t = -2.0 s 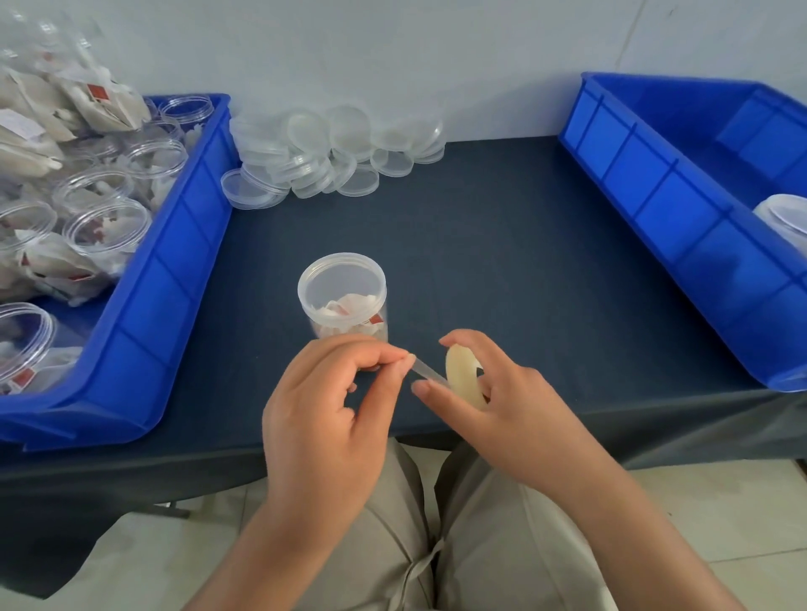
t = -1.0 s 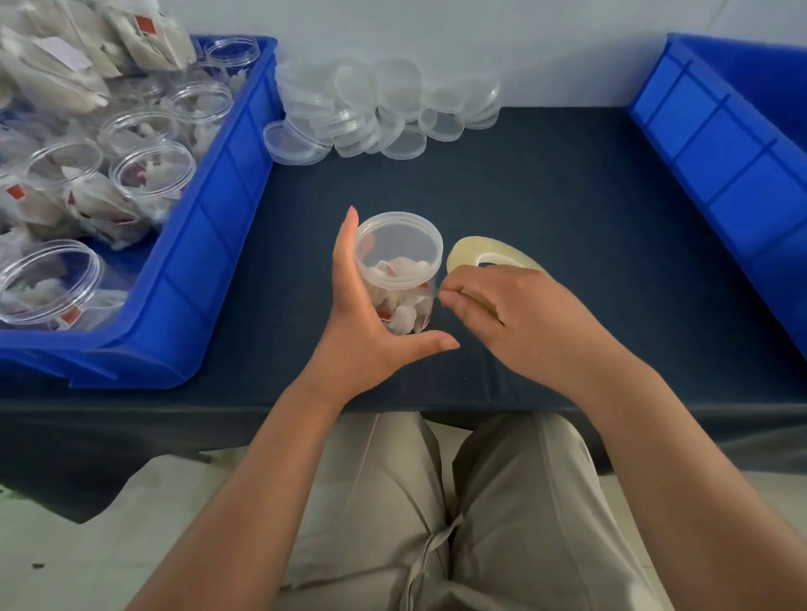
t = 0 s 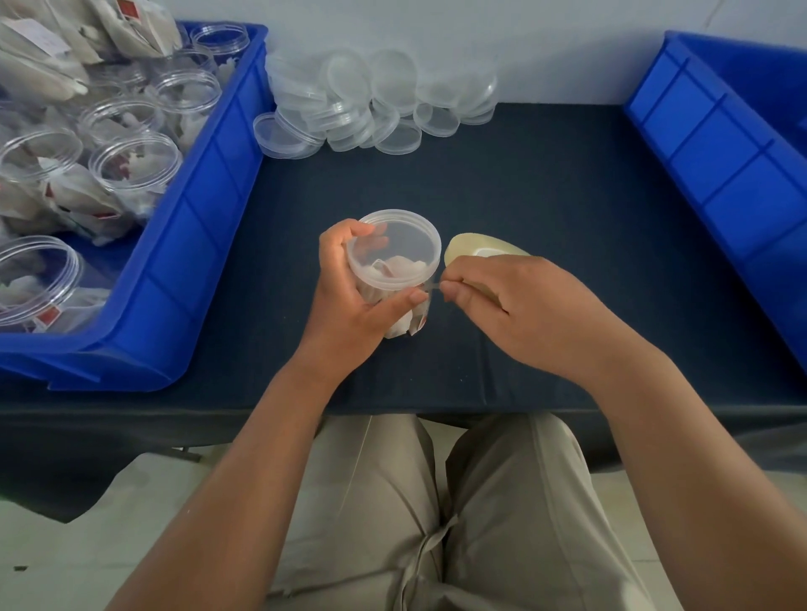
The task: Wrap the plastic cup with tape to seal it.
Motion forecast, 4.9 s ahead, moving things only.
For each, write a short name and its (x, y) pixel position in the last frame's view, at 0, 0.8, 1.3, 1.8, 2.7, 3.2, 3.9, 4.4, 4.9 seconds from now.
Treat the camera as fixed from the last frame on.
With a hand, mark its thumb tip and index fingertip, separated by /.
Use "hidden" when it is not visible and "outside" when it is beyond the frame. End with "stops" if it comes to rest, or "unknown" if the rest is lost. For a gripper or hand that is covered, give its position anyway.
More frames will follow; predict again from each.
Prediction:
clear plastic cup of tea bags: (395, 270) (380, 315) (379, 343) (373, 336) (364, 332) (370, 327) (374, 337) (376, 362) (383, 366)
roll of tape: (489, 258) (479, 326) (475, 320) (460, 300) (476, 326) (448, 281) (448, 276) (563, 371) (567, 381)
left hand: (424, 286)/(368, 221) (395, 279)/(375, 233) (365, 261)/(375, 262) (361, 249)/(367, 248) (370, 241)/(361, 246) (404, 273)/(360, 236) (391, 269)/(371, 253) (375, 284)/(382, 296) (378, 285)/(409, 295)
right hand: (450, 281)/(450, 301) (450, 297)/(445, 335) (439, 281)/(434, 322) (432, 282)/(434, 322) (449, 283)/(444, 330) (438, 278)/(437, 322) (435, 276)/(446, 319) (439, 289)/(421, 306) (444, 300)/(441, 319)

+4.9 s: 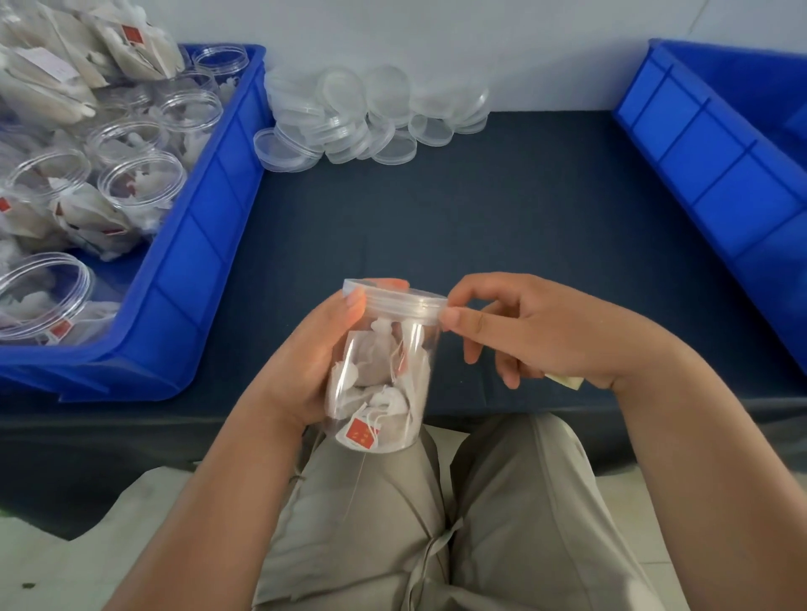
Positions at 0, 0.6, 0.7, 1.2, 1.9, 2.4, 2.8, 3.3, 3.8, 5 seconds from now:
clear plastic cup of tea bags: (383, 368) (375, 344) (371, 346) (382, 360) (390, 345) (377, 351) (392, 361) (388, 342) (386, 344) (399, 347)
roll of tape: (561, 377) (521, 342) (514, 336) hidden hidden (493, 327) (496, 338) hidden hidden (595, 360)
left hand: (377, 290)/(408, 299) (404, 268)/(374, 233) (405, 270)/(377, 242) (382, 264)/(418, 311) (425, 275)/(378, 238) (414, 263)/(392, 248) (397, 258)/(417, 277) (454, 288)/(383, 225) (393, 231)/(438, 278) (383, 225)/(424, 260)
right hand: (440, 302)/(438, 321) (434, 296)/(431, 287) (453, 292)/(439, 299) (463, 293)/(445, 304) (431, 284)/(446, 310) (461, 291)/(445, 297) (452, 297)/(441, 322) (430, 293)/(428, 310) (466, 280)/(445, 299) (447, 275)/(446, 296)

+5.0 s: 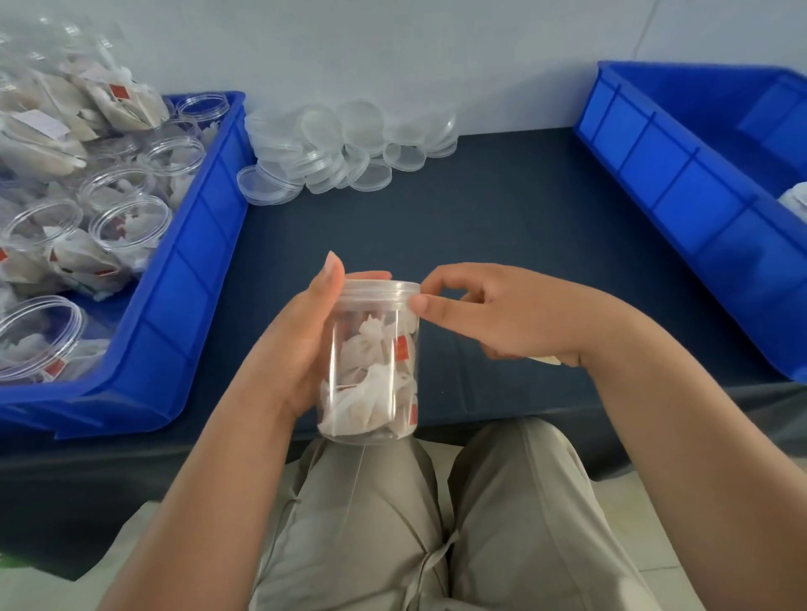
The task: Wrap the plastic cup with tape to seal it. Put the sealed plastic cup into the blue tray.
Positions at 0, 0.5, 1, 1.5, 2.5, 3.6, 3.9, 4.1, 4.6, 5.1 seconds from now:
clear plastic cup of tea bags: (371, 362) (349, 365) (368, 356) (367, 355) (370, 358) (356, 345) (387, 367) (395, 383) (746, 104) outside
roll of tape: (542, 359) (542, 355) (492, 339) hidden hidden (488, 293) stops
left hand: (342, 250)/(393, 279) (370, 291)/(361, 257) (359, 269)/(384, 278) (374, 296)/(361, 262) (385, 299)/(360, 262) (355, 281)/(329, 250) (355, 290)/(372, 261) (339, 277)/(402, 290) (399, 282)/(406, 266) (299, 356)/(313, 348)
right hand: (408, 291)/(413, 311) (422, 311)/(408, 283) (424, 297)/(422, 325) (422, 303)/(428, 326) (407, 315)/(419, 321) (427, 317)/(439, 294) (396, 286)/(380, 264) (422, 292)/(385, 290) (735, 81)/(780, 31) (769, 156)/(783, 175)

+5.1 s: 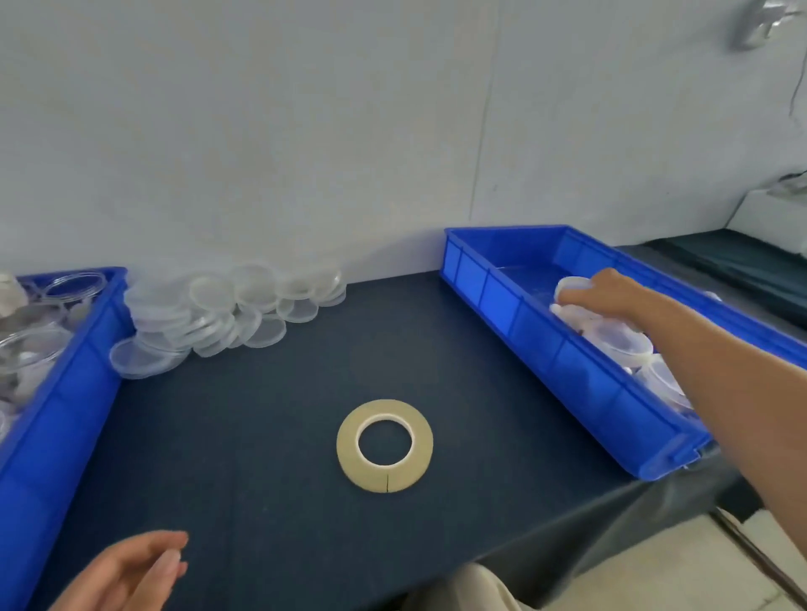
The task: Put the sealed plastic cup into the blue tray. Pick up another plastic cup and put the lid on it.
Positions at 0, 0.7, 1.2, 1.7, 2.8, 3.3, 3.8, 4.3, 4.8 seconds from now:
clear plastic cup of tea bags: outside outside outside (160, 447) (223, 477) (243, 465) (261, 491) (258, 531) (259, 578)
translucent round plastic lid: hidden hidden hidden hidden (300, 367) (237, 443) (244, 448) (237, 497) (239, 554)

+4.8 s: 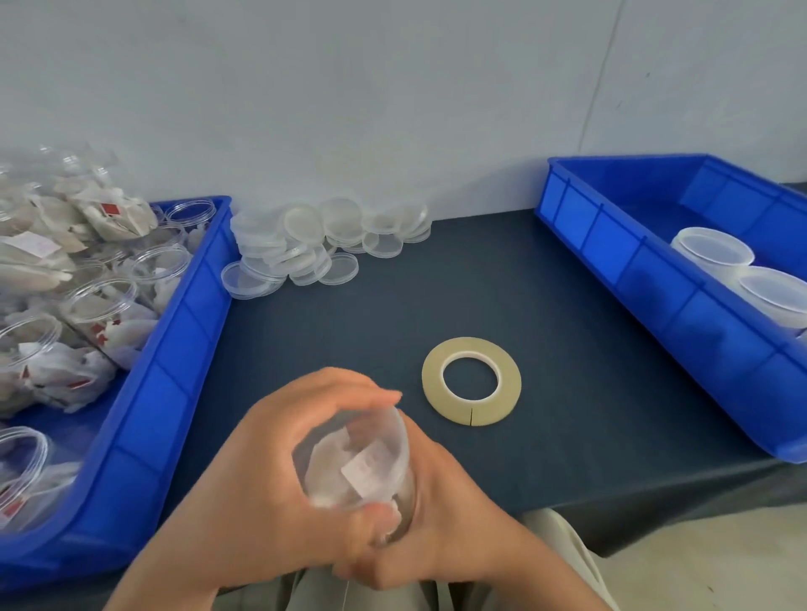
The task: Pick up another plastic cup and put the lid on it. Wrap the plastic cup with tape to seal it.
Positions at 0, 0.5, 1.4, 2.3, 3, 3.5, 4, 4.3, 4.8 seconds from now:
roll of tape: (470, 380) (470, 380) (470, 380) (436, 467) (409, 460) (405, 459) stops
clear plastic cup of tea bags: (362, 481) (364, 473) (319, 425) (302, 418) stops
translucent round plastic lid: (352, 456) (348, 443) (313, 403) (301, 401) stops
left hand: (388, 509)/(394, 393) (385, 474)/(376, 392) (346, 433)/(307, 337) (473, 467)/(439, 464) (432, 464)/(413, 443) (426, 455)/(404, 440) (419, 450)/(398, 434) (416, 449)/(393, 432) (414, 445)/(391, 431)
right hand: (351, 540)/(348, 425) (346, 535)/(362, 431) (451, 430)/(461, 380) (476, 460)/(452, 458) (449, 451)/(425, 451) (425, 462)/(414, 447) (428, 449)/(413, 442) (436, 446)/(413, 440) (436, 440)/(410, 438)

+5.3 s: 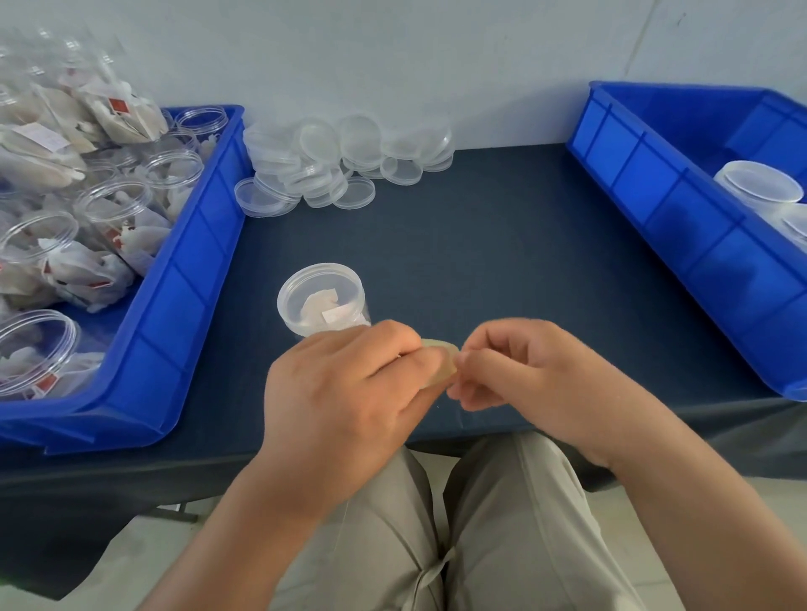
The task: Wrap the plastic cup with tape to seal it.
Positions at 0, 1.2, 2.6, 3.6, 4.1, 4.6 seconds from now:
roll of tape: (431, 360) (434, 371) (415, 396) (407, 329) (416, 323) (418, 317)
left hand: (434, 346)/(420, 356) (439, 357)/(423, 361) (443, 383)/(443, 371) (449, 325)/(440, 303) (444, 319)/(441, 300) (444, 312)/(435, 294)
right hand: (455, 357)/(456, 380) (449, 355)/(454, 384) (457, 368)/(461, 374) (452, 314)/(450, 322) (471, 308)/(455, 315) (461, 301)/(461, 317)

